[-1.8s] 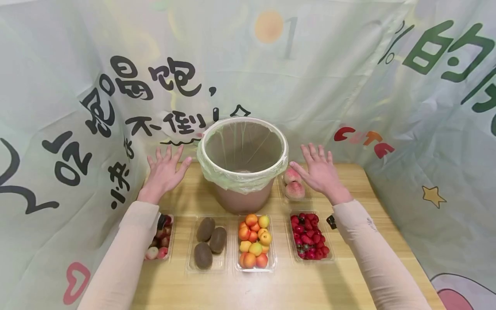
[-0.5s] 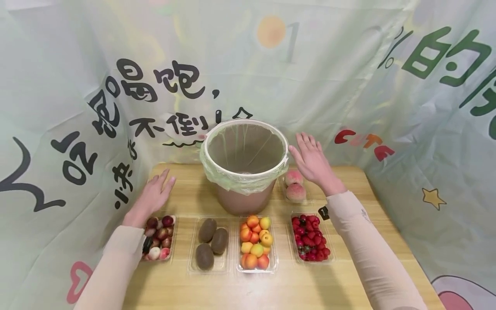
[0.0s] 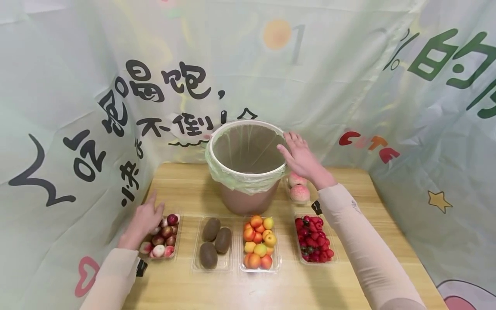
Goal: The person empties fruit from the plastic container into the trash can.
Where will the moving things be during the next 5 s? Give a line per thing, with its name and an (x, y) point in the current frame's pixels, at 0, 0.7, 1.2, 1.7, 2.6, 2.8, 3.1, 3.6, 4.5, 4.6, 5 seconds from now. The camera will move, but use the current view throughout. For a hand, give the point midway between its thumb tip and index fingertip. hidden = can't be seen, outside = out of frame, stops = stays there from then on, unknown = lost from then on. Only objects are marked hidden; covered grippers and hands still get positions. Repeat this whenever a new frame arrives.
clear plastic plum container: (161, 238) (161, 238) (162, 235) (160, 235) (166, 225) (168, 220) (170, 213) (174, 196) (177, 173) (177, 171) (179, 162)
bunch of red and white plums: (161, 237) (161, 237) (162, 234) (160, 234) (166, 224) (169, 219) (170, 212) (174, 195) (177, 172) (178, 170) (179, 161)
left hand: (161, 196) (148, 212) (149, 220) (149, 222) (154, 214) (155, 210) (155, 203) (158, 187) (159, 164) (159, 163) (161, 155)

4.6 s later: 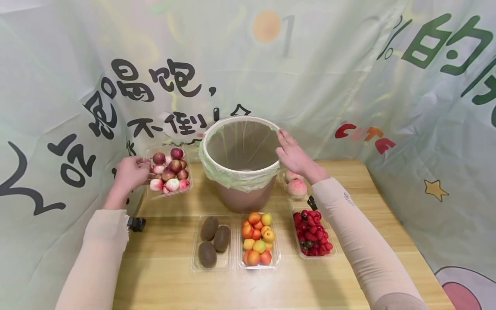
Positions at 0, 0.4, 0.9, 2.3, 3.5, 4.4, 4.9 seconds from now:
clear plastic plum container: (169, 172) (170, 163) (172, 156) (205, 134) (227, 128) (230, 122) (228, 120)
bunch of red and white plums: (170, 171) (170, 162) (172, 155) (205, 134) (226, 130) (229, 125) (228, 124)
left hand: (152, 164) (153, 156) (156, 147) (188, 125) (209, 118) (213, 110) (211, 108)

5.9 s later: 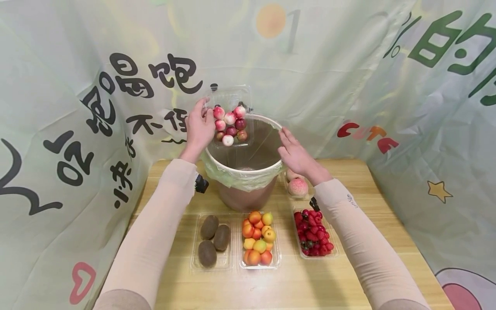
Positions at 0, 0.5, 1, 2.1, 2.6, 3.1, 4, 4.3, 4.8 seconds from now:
left hand: (213, 103) (212, 100) (212, 99) (213, 99) (213, 99) (213, 97) (212, 95) (212, 95) (206, 93)

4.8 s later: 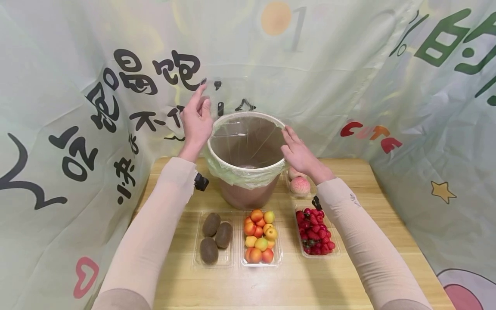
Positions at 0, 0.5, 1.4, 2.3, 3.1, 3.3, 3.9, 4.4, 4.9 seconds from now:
clear plastic plum container: (231, 108) (215, 106) (187, 109) (168, 121) (172, 161) (172, 171) (169, 197) (167, 215) (166, 225)
left hand: (210, 90) (198, 88) (170, 95) (149, 110) (154, 145) (157, 155) (156, 181) (156, 202) (155, 211)

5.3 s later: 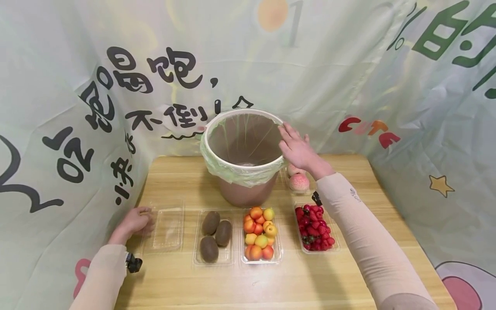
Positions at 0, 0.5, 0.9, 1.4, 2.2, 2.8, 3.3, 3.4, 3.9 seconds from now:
left hand: (152, 215) (150, 214) (149, 205) (171, 204) (195, 214) (200, 220) (201, 221) (202, 222) (204, 225)

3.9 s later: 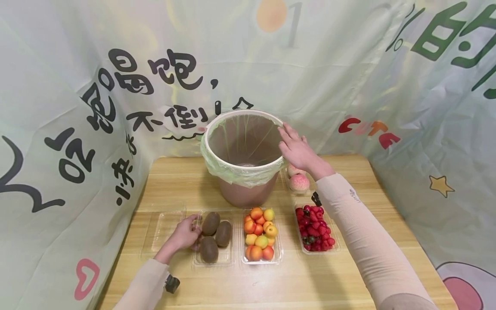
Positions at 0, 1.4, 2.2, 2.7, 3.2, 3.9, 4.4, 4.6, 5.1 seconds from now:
clear plastic container of kiwis: (214, 238) (210, 227) (208, 216) (205, 202) (206, 176) (223, 144) (230, 131) (232, 129) (233, 123)
left hand: (204, 225) (199, 213) (195, 202) (190, 184) (190, 162) (204, 135) (210, 121) (211, 119) (213, 111)

